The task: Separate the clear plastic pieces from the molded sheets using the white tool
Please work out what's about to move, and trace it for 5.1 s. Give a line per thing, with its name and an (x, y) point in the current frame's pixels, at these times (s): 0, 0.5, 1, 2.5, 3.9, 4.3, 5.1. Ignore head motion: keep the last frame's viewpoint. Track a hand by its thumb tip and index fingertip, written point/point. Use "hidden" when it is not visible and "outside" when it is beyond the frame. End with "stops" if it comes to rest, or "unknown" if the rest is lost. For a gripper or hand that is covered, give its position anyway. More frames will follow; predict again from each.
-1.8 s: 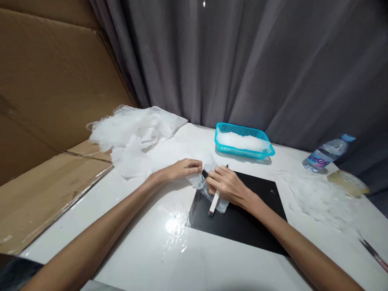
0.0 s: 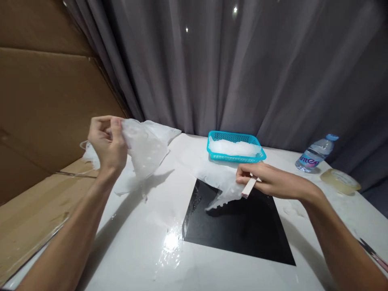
white craft knife: (249, 187) (270, 180) (259, 183) (243, 163) (230, 231) (228, 259) hidden
translucent molded plastic sheet: (223, 188) (236, 197) (233, 200) (234, 212) stops
translucent molded plastic sheet: (144, 154) (134, 156) (126, 158) (126, 180) stops
right hand: (239, 181)/(244, 188) (252, 169)/(254, 177) (244, 171)/(248, 179) (242, 168)/(244, 172) (241, 238)/(245, 235) (245, 243)/(242, 246) (245, 272)/(240, 270)

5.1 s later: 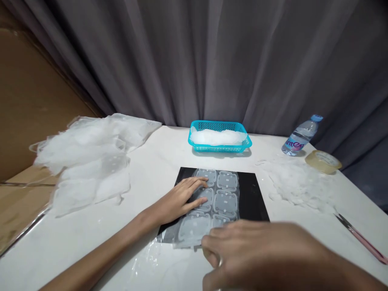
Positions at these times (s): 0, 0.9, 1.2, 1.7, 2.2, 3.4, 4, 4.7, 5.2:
white craft knife: hidden (217, 259) (218, 238) (233, 179) (228, 187) (226, 201) (229, 211) (239, 175) (237, 186)
translucent molded plastic sheet: (213, 209) (212, 208) (210, 222) (214, 219) (215, 218) (217, 220) (217, 218) (211, 217) (212, 217)
left hand: (206, 200)/(211, 189) (203, 199)/(210, 189) (208, 201)/(210, 188) (205, 193)/(207, 176) (204, 194)/(206, 178) (206, 195)/(208, 180) (206, 193)/(206, 173) (205, 187)/(207, 174) (203, 184)/(197, 183)
right hand: (223, 277)/(219, 275) (229, 240)/(228, 248) (210, 224)/(219, 230) (210, 180)/(210, 185) (209, 188)/(209, 189) (209, 191)/(207, 193) (209, 190)/(203, 185) (213, 176)/(204, 173) (215, 174)/(209, 169)

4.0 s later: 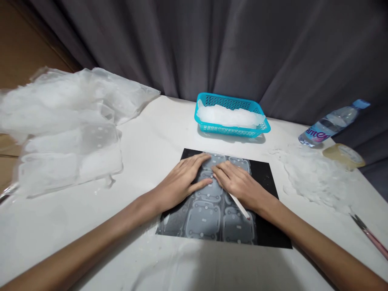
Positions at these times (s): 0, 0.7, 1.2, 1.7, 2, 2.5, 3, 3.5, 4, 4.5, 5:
white craft knife: (238, 203) (267, 168) (254, 178) (253, 186) (246, 186) (247, 191) (254, 170) (273, 199) (267, 201) (273, 202) (272, 203)
translucent molded plastic sheet: (221, 207) (222, 212) (222, 210) (221, 212) (222, 211) (222, 212) (221, 209) (224, 216) stops
clear rounded plastic piece: hidden (210, 165) (208, 168) (205, 171) (203, 177) (203, 182) (202, 173) (215, 183) (216, 188) (219, 191) (220, 190)
left hand: (213, 181)/(212, 157) (214, 176)/(216, 159) (212, 172)/(203, 170) (214, 171)/(208, 168) (212, 174)/(201, 172) (216, 174)/(215, 179) (204, 156)/(202, 159) (214, 167)/(213, 170) (225, 183)/(218, 177) stops
right hand: (216, 178)/(208, 171) (230, 166)/(217, 160) (227, 161)/(219, 154) (227, 162)/(219, 156) (223, 171)/(218, 169) (220, 176)/(217, 176) (238, 147)/(234, 149) (243, 175)/(234, 173) (236, 182)/(233, 188) (239, 185)/(233, 190) (238, 185)/(236, 192)

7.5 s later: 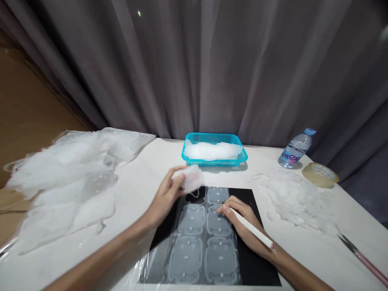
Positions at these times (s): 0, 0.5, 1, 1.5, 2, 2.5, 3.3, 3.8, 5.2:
white craft knife: (250, 227) (252, 224) (254, 211) (248, 207) (248, 211) (252, 213) (264, 183) (265, 190) (244, 204)
clear rounded plastic piece: (218, 196) (218, 196) (218, 196) (218, 196) (218, 196) (218, 196) (234, 179) (212, 193) (203, 189)
left hand: (187, 171)/(189, 166) (216, 188)/(217, 177) (222, 214)/(225, 196) (224, 214)/(225, 194) (224, 215)/(224, 193) (223, 216)/(224, 194) (223, 213)/(217, 179) (217, 194)/(214, 194) (203, 178)/(199, 181)
right hand: (225, 206)/(218, 215) (227, 203)/(221, 195) (229, 206)/(229, 206) (226, 207)/(227, 207) (227, 208)/(226, 209) (231, 209)/(230, 210) (243, 170)/(242, 173) (235, 180)/(228, 182) (237, 191)/(233, 188)

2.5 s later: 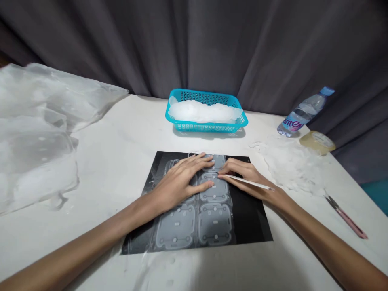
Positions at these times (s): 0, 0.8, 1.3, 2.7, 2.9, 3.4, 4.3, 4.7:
white craft knife: (246, 182) (263, 150) (267, 158) (237, 173) (235, 179) (223, 195) (228, 192) (228, 177)
clear rounded plastic piece: (216, 162) (229, 145) (201, 161) (191, 157) (195, 162) (190, 165) (199, 169) (198, 170)
left hand: (213, 185)/(215, 163) (213, 183)/(206, 148) (207, 163)/(202, 164) (189, 144)/(185, 149) (201, 156)/(189, 152) (199, 153)/(191, 157) (205, 159)/(201, 161) (202, 154)/(202, 159)
right hand: (222, 178)/(221, 180) (239, 136)/(237, 140) (231, 146)/(221, 149) (230, 160)/(226, 157) (220, 162)/(210, 148) (218, 172)/(211, 174) (217, 168)/(212, 165) (227, 156)/(222, 154)

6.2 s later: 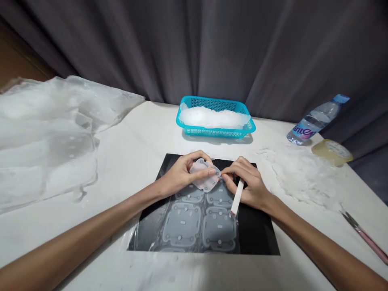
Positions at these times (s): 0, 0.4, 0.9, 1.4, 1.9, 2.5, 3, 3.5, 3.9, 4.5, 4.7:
white craft knife: (237, 197) (234, 201) (233, 207) (235, 202) (344, 172) (291, 218) (265, 209) (262, 220) (261, 224) (263, 238) (259, 240)
translucent molded plastic sheet: (201, 215) (201, 215) (201, 215) (201, 215) (200, 214) (199, 219) (201, 220) (201, 223) (201, 224) (202, 227) (201, 228)
clear rounded plastic piece: (205, 175) (205, 177) (210, 174) (212, 174) (330, 140) hidden hidden hidden hidden hidden hidden
left hand: (217, 172)/(211, 168) (218, 175)/(210, 173) (217, 178)/(216, 178) (219, 179)/(217, 171) (222, 207)/(223, 180) (220, 221)/(228, 181) (219, 214)/(227, 175) (222, 222)/(233, 191) (223, 218)/(233, 192) (223, 221)/(234, 184) (224, 222)/(234, 179)
right hand: (225, 175)/(221, 178) (223, 180)/(219, 179) (223, 181)/(219, 178) (227, 176)/(225, 176) (335, 144)/(336, 144) (298, 215)/(242, 190) (236, 206)/(232, 208) (232, 214)/(228, 214) (231, 213)/(226, 214) (234, 216)/(226, 219) (231, 215)/(223, 217)

